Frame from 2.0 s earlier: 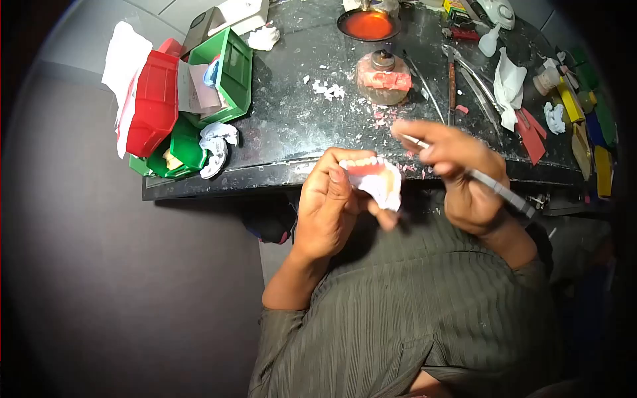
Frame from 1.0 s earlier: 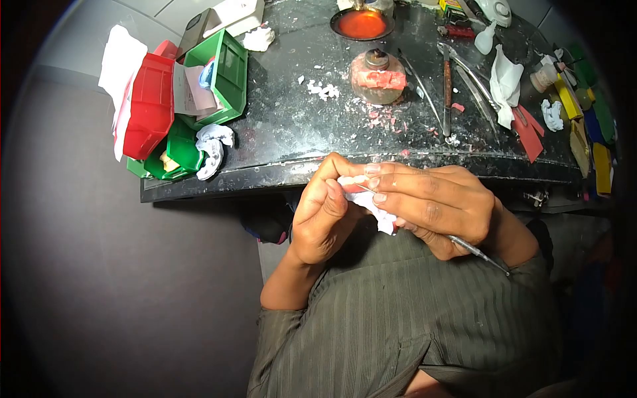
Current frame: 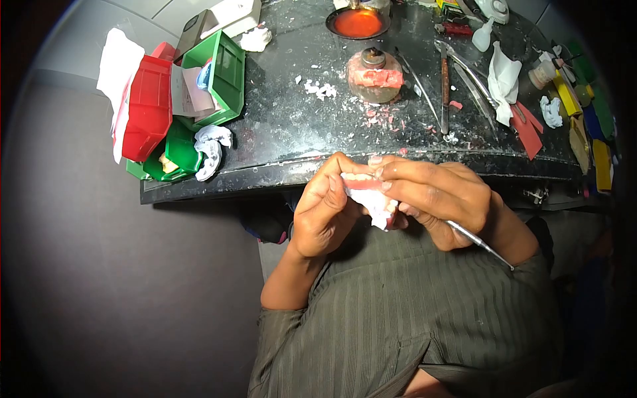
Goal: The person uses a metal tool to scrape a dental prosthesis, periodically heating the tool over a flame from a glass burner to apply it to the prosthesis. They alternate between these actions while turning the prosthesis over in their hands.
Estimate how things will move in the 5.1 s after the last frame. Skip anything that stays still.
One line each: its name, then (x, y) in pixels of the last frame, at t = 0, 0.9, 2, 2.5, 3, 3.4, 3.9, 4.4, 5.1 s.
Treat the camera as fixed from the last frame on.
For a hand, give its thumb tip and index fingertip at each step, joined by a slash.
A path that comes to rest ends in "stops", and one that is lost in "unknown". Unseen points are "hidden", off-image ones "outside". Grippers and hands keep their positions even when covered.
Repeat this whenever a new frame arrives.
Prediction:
pink wax denture on white cast: (371, 197) (371, 204) (366, 203) (353, 213) (350, 211) (350, 210) (351, 210) (350, 209) (341, 205)
thin metal carving tool: (448, 222) (438, 211) (447, 229) (446, 193) (444, 193) (442, 189) (444, 188) (445, 186) (448, 183)
left hand: (330, 177)/(367, 176) (327, 184)/(375, 177) (324, 176)/(372, 173) (335, 162)/(373, 200) (339, 158)/(359, 207) (340, 158)/(360, 207) (344, 162)/(360, 201) (343, 161)/(359, 198) (333, 156)/(363, 198)
right hand: (407, 201)/(392, 189) (401, 197)/(388, 168) (403, 202)/(389, 187) (399, 192)/(394, 176) (390, 192)/(386, 180) stops

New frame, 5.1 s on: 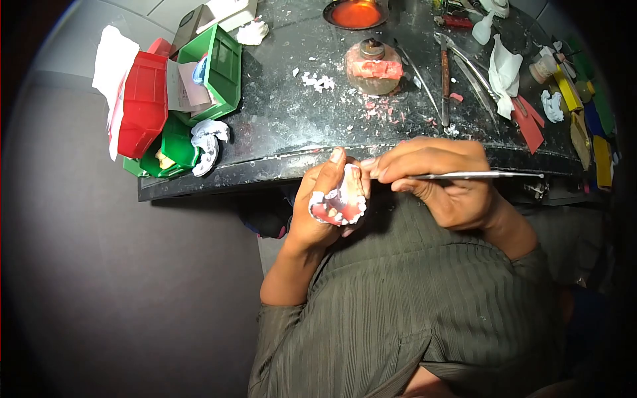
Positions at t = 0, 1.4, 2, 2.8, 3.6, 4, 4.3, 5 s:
pink wax denture on white cast: (340, 199) (336, 189) (341, 172) (357, 146) (365, 164) (372, 178) (369, 184) (364, 191)
thin metal carving tool: (450, 176) (454, 168) (478, 103) (471, 90) (464, 87) stops
flat metal wax knife: (478, 92) (478, 92) (478, 92) hidden (506, 52) (528, 100) (469, 225) (450, 237)
left hand: (332, 149)/(362, 191) (312, 139)/(361, 177) (299, 146)/(340, 152) (323, 166)/(324, 149) (325, 179)/(326, 156) (329, 185)/(338, 162) (329, 186)/(336, 164) (324, 188)/(340, 169)
right hand: (396, 186)/(389, 173) (394, 175)/(383, 164) (431, 124)/(426, 130) (481, 88)/(487, 92) (521, 77)/(514, 77) (517, 105)/(501, 100) (420, 214)/(413, 176) (404, 220)/(394, 198)

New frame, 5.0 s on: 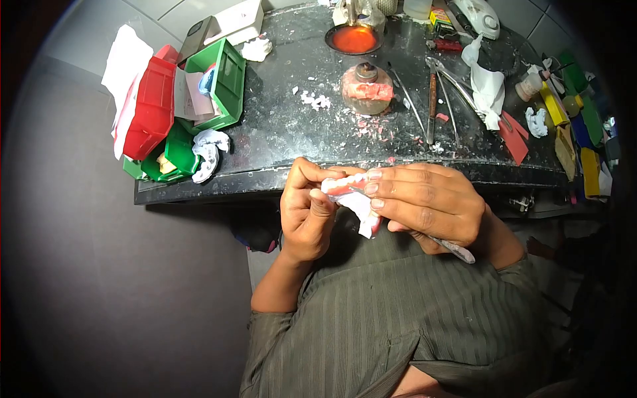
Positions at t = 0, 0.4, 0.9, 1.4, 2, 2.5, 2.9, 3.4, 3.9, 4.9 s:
pink wax denture on white cast: (354, 199) (354, 198) (361, 194) (337, 210) (333, 220) (334, 219) (342, 217) (341, 217) (340, 216) (339, 209)
flat metal wax knife: (430, 236) (429, 235) (434, 210) (454, 180) (419, 209) (421, 205) (421, 189) (419, 193) (419, 193) (415, 205)
left hand: (319, 195)/(333, 179) (321, 192)/(331, 179) (328, 181)/(339, 172) (314, 169)/(352, 177) (323, 172)/(361, 199) (326, 171)/(359, 199) (335, 168)/(363, 195) (337, 167)/(359, 195) (339, 166)/(354, 196) (329, 163)/(357, 187)
right hand: (390, 225)/(381, 205) (390, 224)/(382, 200) (397, 202)/(394, 179) (451, 187)/(426, 175) (395, 228)/(381, 204) (391, 219)/(383, 202) (385, 194)/(379, 187) (384, 193)/(377, 187) (385, 195)/(377, 187) (377, 198)/(360, 183)

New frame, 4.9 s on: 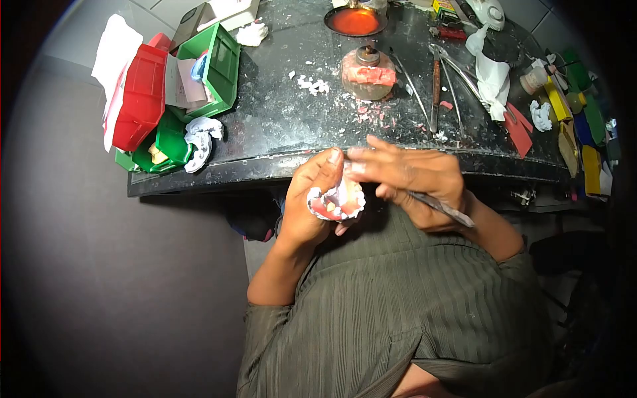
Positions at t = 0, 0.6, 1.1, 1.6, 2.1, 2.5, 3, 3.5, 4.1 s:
pink wax denture on white cast: (338, 199) (360, 164) (357, 159) (356, 159) (356, 159) (356, 159) (356, 162) (343, 205) (338, 208)
flat metal wax knife: (423, 197) (427, 192) (431, 229) (432, 227) (429, 232) (427, 230) (423, 212) (432, 186) (433, 184)
left hand: (328, 150)/(358, 175) (330, 165)/(336, 155) (347, 183)/(334, 167) (345, 184)/(333, 169) (344, 182)/(332, 167) (346, 178)/(335, 167) (342, 179)/(334, 166) (322, 159)/(358, 175) (328, 156)/(354, 178)
right hand: (380, 188)/(362, 171) (390, 184)/(384, 163) (377, 210)/(374, 198) (377, 210)/(373, 195) (380, 204)/(377, 190) (383, 198)/(380, 186) (382, 197)/(383, 181) (390, 195)/(383, 173) (390, 192)/(384, 182)

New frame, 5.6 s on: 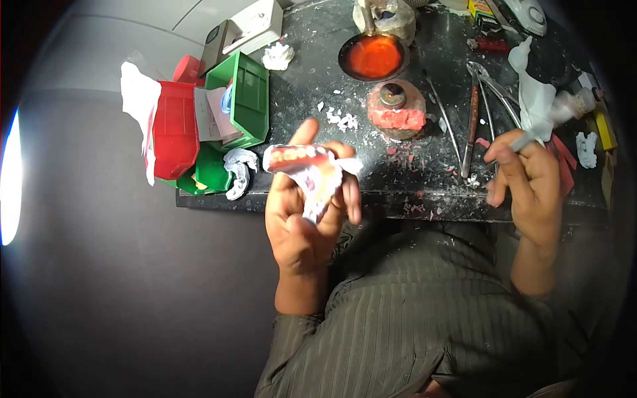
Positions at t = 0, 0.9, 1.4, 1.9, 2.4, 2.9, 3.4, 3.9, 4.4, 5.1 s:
pink wax denture on white cast: (312, 175) (275, 156) (261, 148) (294, 149) (322, 151) (325, 154) (326, 154) (293, 145) (284, 154) (292, 155)
flat metal wax knife: (520, 143) hidden hidden (472, 132) stops
glass spirit burner with pink wax: (396, 110) (396, 111) (399, 123) (395, 164) (395, 171) (392, 171) (394, 171) (408, 156) (411, 156) (408, 166)
left hand: (281, 230)/(305, 125) (237, 181)/(260, 130) (245, 191)/(244, 125) (329, 195)/(263, 121) (363, 197)/(289, 118) (376, 212)/(290, 122) (371, 204)/(286, 122) (275, 190)/(279, 122) (257, 177)/(278, 121) (254, 196)/(291, 146)
right hand: (507, 142)/(498, 159) (403, 147)/(420, 100) (406, 150)/(422, 107) (403, 199)/(418, 139) (400, 209)/(418, 149) (401, 203)/(420, 146) (401, 207)/(421, 149) (412, 198)/(427, 139) (412, 200)/(425, 138) (407, 208)/(429, 148)

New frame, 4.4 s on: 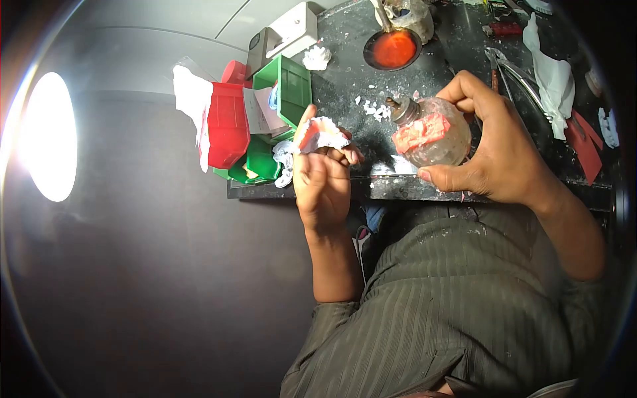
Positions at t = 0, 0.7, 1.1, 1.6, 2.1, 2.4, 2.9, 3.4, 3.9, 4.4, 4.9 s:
pink wax denture on white cast: (321, 136) (328, 136) (335, 140) (360, 144) (362, 147) (363, 148) (361, 150) (336, 147) (354, 149) (364, 150) (365, 152)
glass spirit burner with pink wax: (431, 132) (429, 142) (427, 145) (424, 153) (425, 160) (424, 152) (425, 162) (435, 131) (425, 146) stops
left hand: (297, 153)/(317, 110) (294, 169)/(328, 131) (311, 180)/(329, 133) (411, 189)/(337, 124) (410, 202)/(337, 126) (409, 205)/(338, 129) (408, 211)/(335, 130) (272, 168)/(316, 159) (325, 176)/(343, 150) (371, 185)/(351, 149) (373, 184)/(352, 150)
right hand: (434, 172)/(442, 115) (431, 180)/(446, 123) (436, 180)/(439, 125) (434, 190)/(438, 130) (432, 195)/(438, 135) (433, 188)/(439, 128) (433, 194)/(440, 136) (441, 173)/(445, 116) (430, 181)/(438, 126) stops

